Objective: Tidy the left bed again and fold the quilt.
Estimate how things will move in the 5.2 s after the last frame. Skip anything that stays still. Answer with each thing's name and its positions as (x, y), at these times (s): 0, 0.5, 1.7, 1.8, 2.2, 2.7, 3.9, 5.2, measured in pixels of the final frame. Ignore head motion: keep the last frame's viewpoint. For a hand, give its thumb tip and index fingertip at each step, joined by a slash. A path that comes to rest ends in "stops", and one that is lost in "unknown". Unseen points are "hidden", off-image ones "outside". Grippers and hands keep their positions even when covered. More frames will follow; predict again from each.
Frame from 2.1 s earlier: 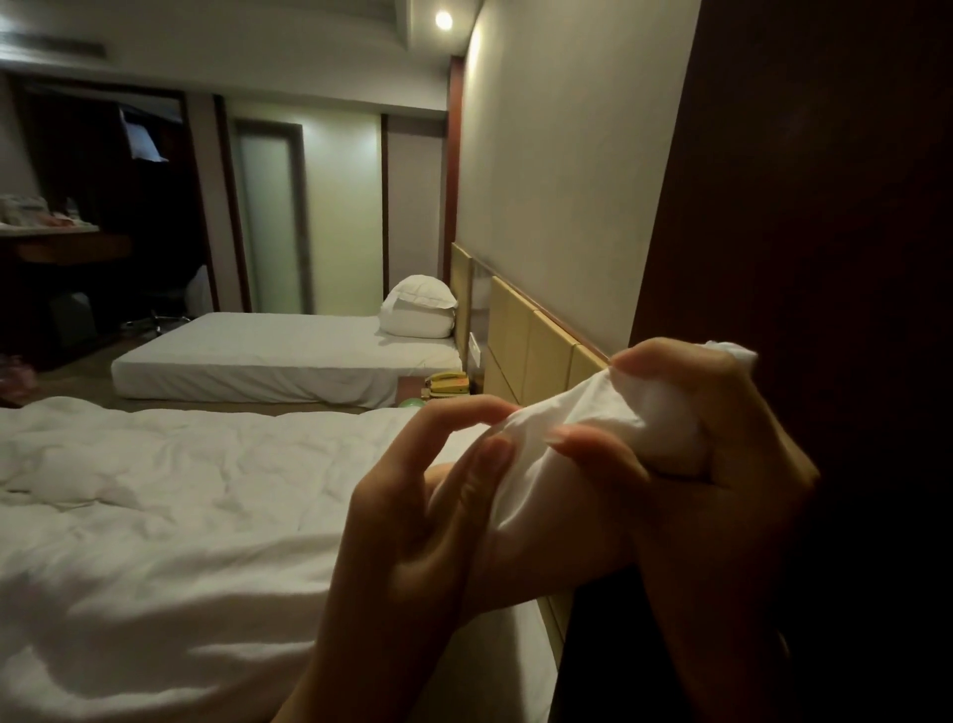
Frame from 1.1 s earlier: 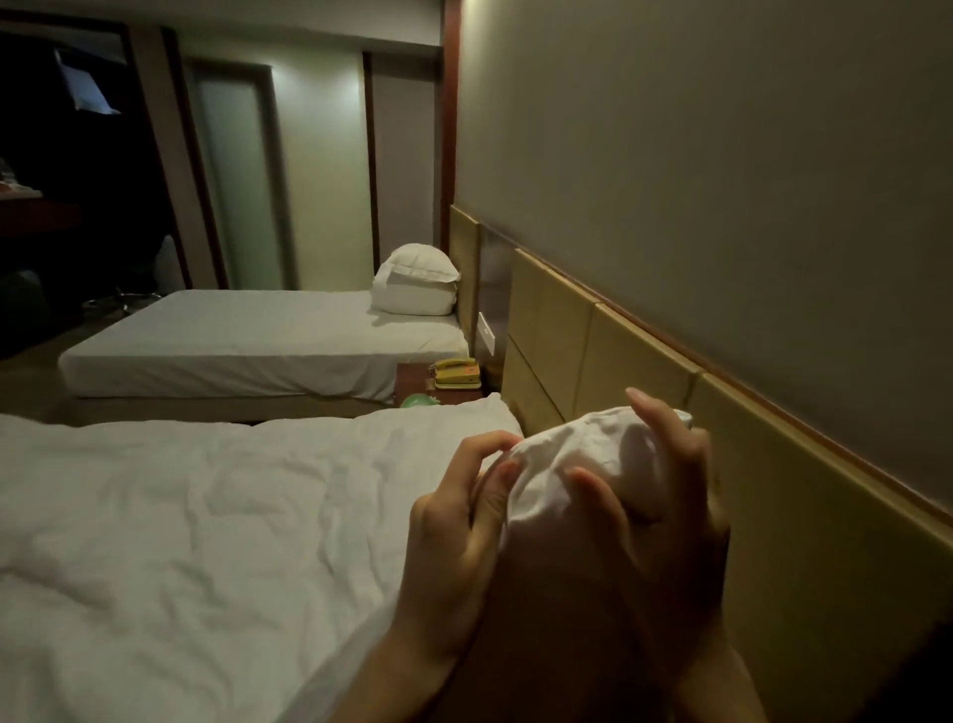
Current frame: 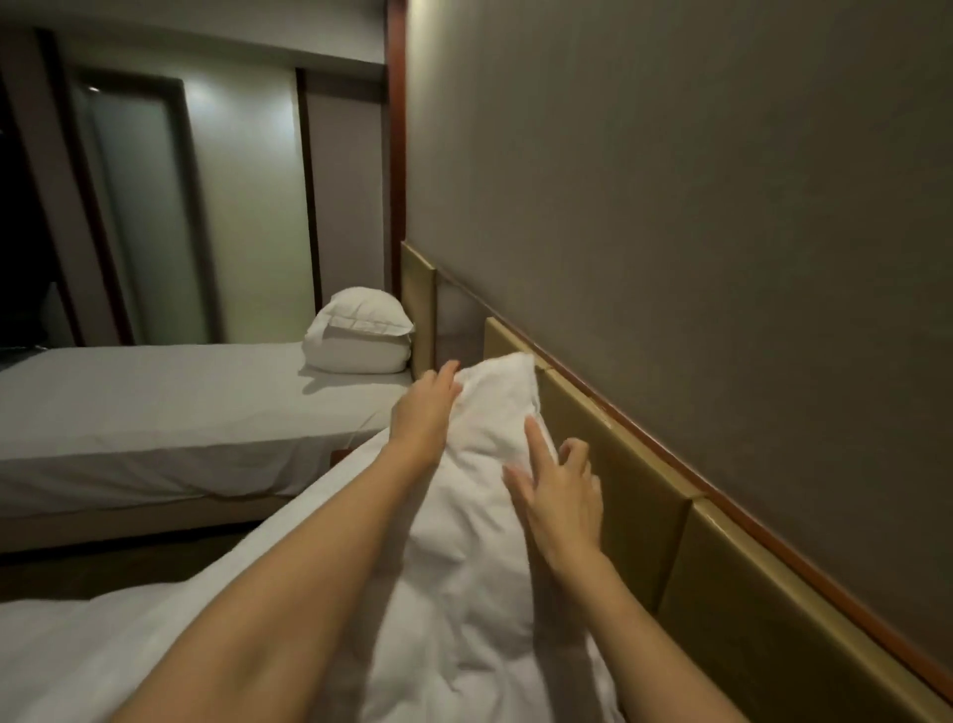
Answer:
white quilt: (432, 596) outside outside outside outside outside outside hidden
left hand: (460, 380)/(453, 364) (448, 486)/(451, 449) unknown
right hand: (506, 454)/(535, 410) (498, 514)/(518, 471) unknown

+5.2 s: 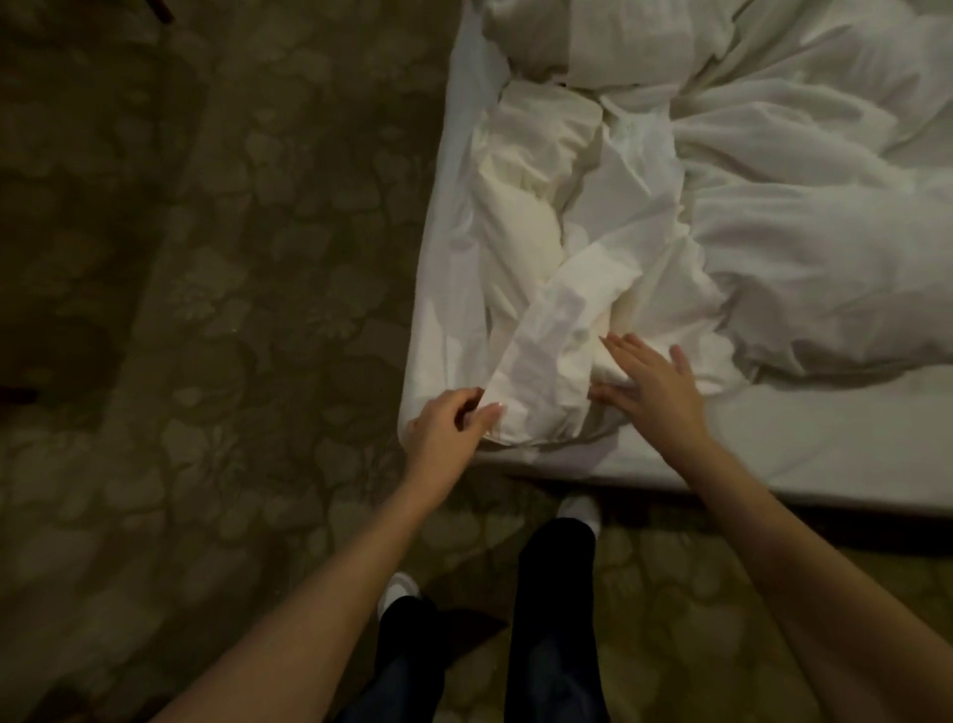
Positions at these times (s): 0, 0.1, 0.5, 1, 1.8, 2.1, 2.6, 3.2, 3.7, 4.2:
white quilt: (744, 194) (750, 203) (770, 246) (714, 344) (695, 364) (687, 364) (650, 378) (599, 339) (620, 360) (864, 404)
left hand: (496, 403)/(483, 392) (507, 395)/(491, 375) (486, 408)/(481, 405) (432, 566)/(437, 577) (501, 484)/(491, 450) (524, 464)/(508, 444) (483, 476)/(463, 493) (432, 478)/(403, 450) (463, 487)/(453, 474) (535, 587)/(463, 493)
right hand: (585, 384)/(600, 334) (589, 385)/(606, 331) (587, 420)/(606, 356) (502, 523)/(532, 426) (523, 565)/(546, 487) (525, 560)/(550, 483) (515, 512)/(548, 440) (453, 459)/(465, 382) (471, 474)/(484, 395) (554, 549)/(589, 472)

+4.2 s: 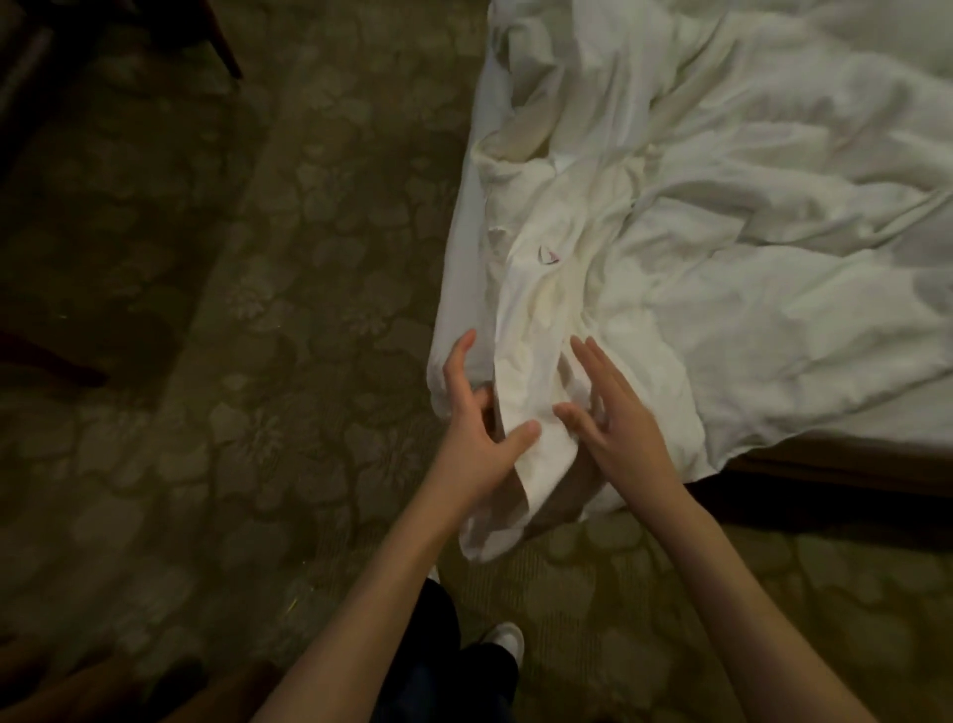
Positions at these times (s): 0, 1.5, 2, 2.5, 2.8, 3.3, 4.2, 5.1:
white quilt: (730, 224) outside outside outside outside outside hidden hidden
left hand: (536, 425)/(483, 337) outside outside outside outside unknown
right hand: (550, 400)/(575, 336) outside outside outside outside outside unknown

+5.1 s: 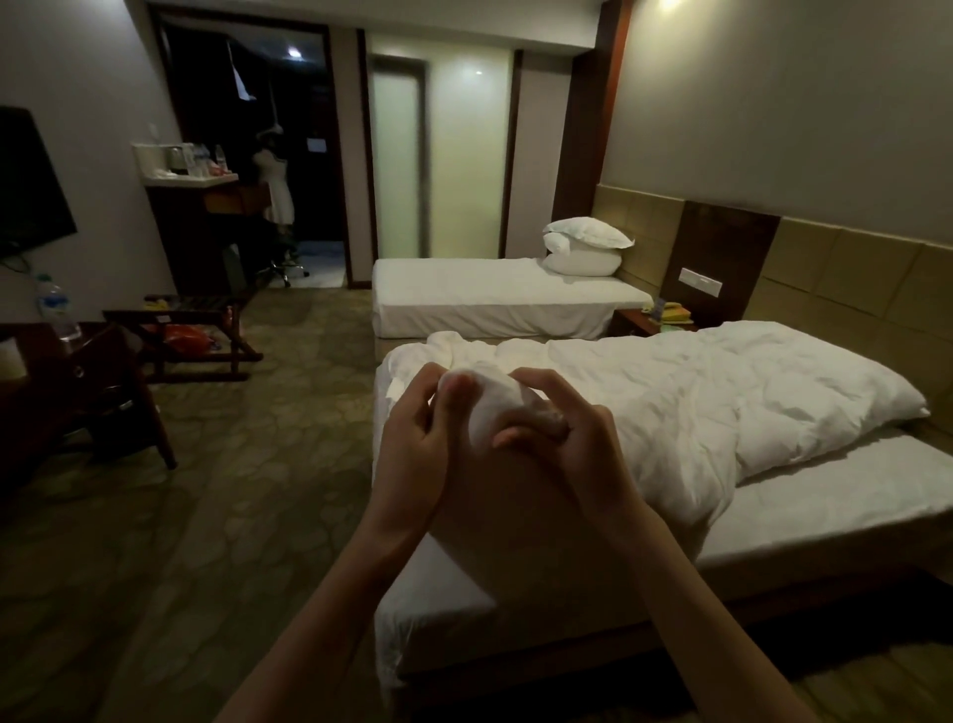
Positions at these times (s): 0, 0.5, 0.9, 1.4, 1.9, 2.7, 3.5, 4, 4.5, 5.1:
white quilt: (655, 410) (704, 419) (752, 415) (690, 395) (610, 356) (493, 283) (576, 373) stops
left hand: (460, 377)/(476, 396) (471, 348)/(488, 374) (459, 309)/(477, 341) (466, 323)/(485, 349) (410, 320)/(425, 348) (379, 260)/(389, 272) (390, 249)/(384, 235) (350, 254)/(350, 243) (368, 245)/(371, 234) (401, 233)/(409, 226)
right hand: (492, 425)/(509, 373) (501, 406)/(524, 343) (519, 386)/(531, 287) (520, 371)/(523, 310) (486, 380)/(502, 353) (423, 276)/(443, 273) (412, 253)/(422, 236) (372, 255)/(388, 238) (388, 252)/(403, 240) (411, 247)/(426, 238)

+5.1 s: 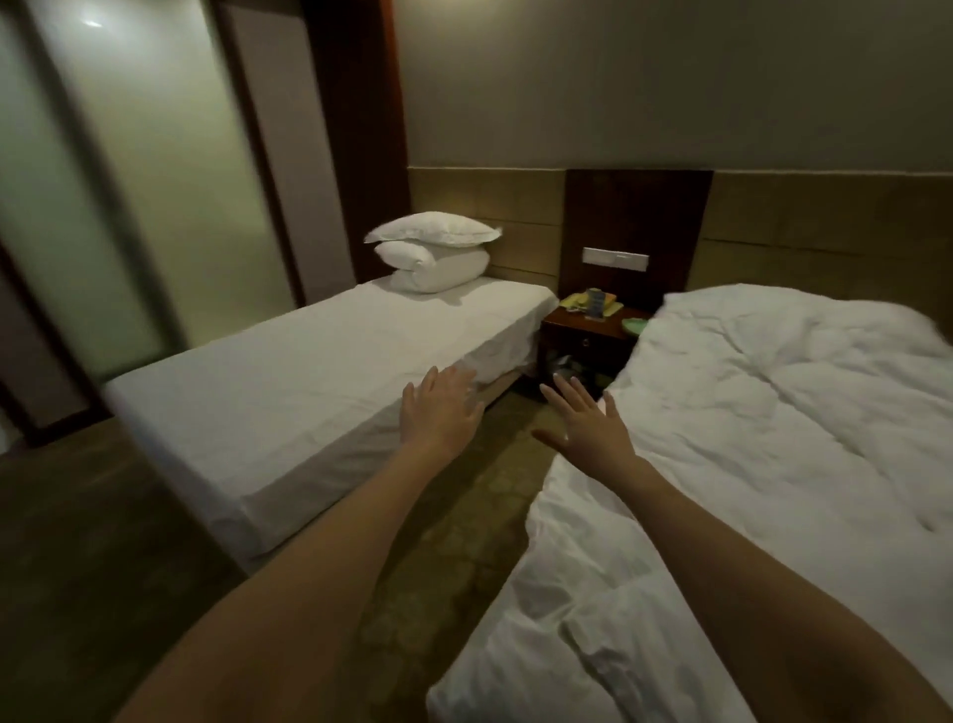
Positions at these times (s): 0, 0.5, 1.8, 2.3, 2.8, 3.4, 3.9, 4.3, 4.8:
white quilt: (759, 477) (759, 477) (794, 636) (767, 618) (756, 613) (751, 651) (722, 677) (722, 694) (722, 708)
left hand: (479, 397)/(471, 363) (569, 442)/(576, 418) (613, 615)/(621, 608) (583, 601)/(591, 596) (527, 604)/(533, 602) (475, 652)/(482, 632) (468, 686)/(474, 649) (458, 700)/(460, 666) (445, 717)/(451, 699)
right hand: (530, 426)/(541, 379) (597, 477)/(635, 460) (581, 647)/(611, 656) (585, 653)/(588, 657) (535, 660)/(538, 663) (481, 709)/(491, 702) (463, 694)/(484, 693) (484, 702)/(493, 705) (488, 719)/(499, 720)

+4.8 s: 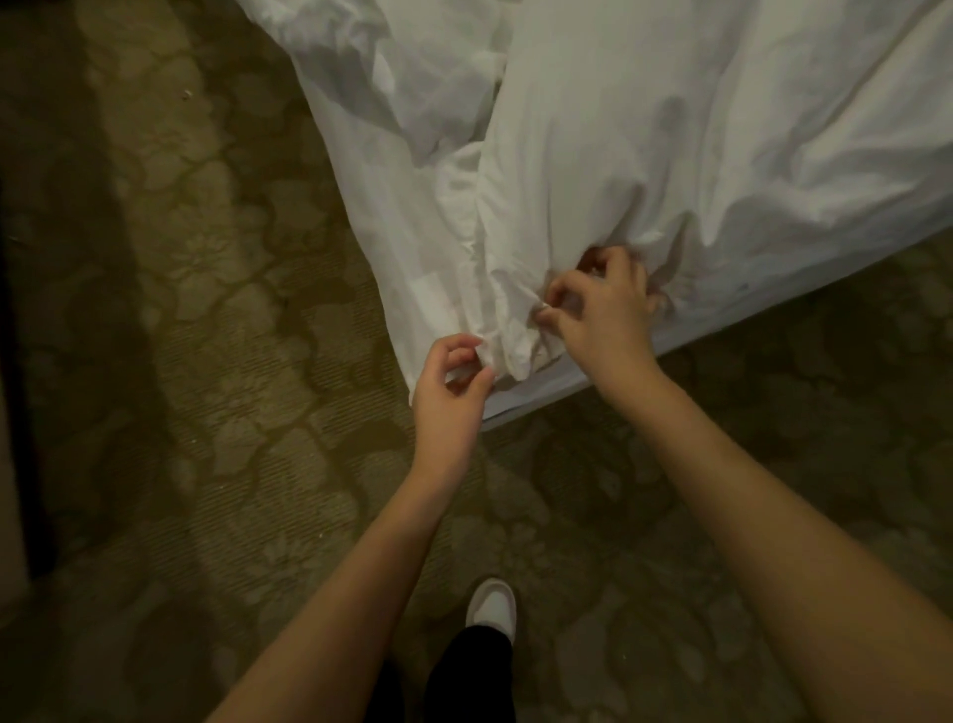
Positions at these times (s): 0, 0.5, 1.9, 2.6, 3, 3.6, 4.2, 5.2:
white quilt: (610, 119) (607, 133) (620, 123) (619, 135) (658, 121) (679, 145) (682, 148) (739, 121)
left hand: (495, 368)/(487, 343) (482, 355)/(503, 327) (502, 322)/(509, 307) (491, 327)/(497, 321) (499, 335)/(496, 324) (509, 353)/(499, 333) (510, 360)/(508, 345) (515, 366)/(465, 356)
right hand: (541, 307)/(550, 295) (500, 376)/(512, 333) (537, 319)/(534, 306) (579, 356)/(570, 316) (591, 352)/(607, 309) (559, 349)/(610, 278) (585, 331)/(638, 281) (693, 290)/(705, 271)

